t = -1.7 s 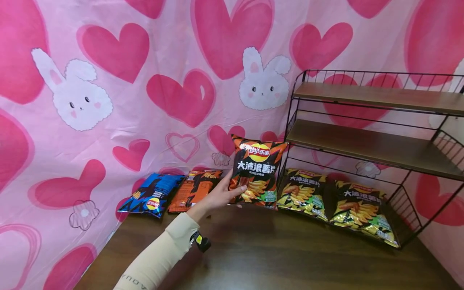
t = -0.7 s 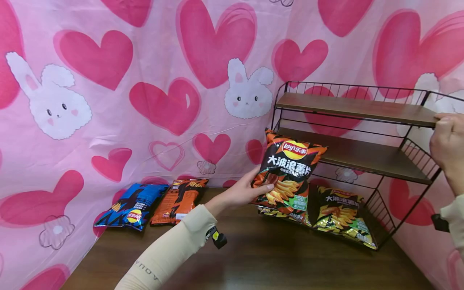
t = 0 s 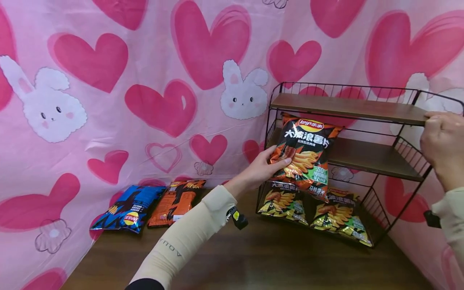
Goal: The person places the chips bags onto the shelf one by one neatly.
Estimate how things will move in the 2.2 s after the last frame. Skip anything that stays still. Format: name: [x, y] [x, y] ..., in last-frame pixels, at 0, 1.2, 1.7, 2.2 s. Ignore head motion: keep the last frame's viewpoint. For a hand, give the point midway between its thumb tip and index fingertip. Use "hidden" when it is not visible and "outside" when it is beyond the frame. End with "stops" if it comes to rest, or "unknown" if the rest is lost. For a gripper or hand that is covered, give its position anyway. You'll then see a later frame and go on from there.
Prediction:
orange and black chips bag: [304, 155] [306, 138] stops
left hand: [289, 152] [290, 130] [293, 122] [301, 137]

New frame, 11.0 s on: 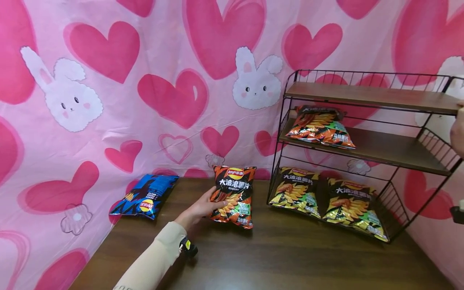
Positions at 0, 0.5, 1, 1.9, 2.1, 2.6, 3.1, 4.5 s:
orange and black chips bag: [233, 196] [241, 194] [247, 193] [260, 196] [271, 196] [306, 199] [341, 197] hidden
left hand: [225, 195] [231, 193] [239, 193] [251, 192] [261, 192] [292, 191] [327, 188] unknown

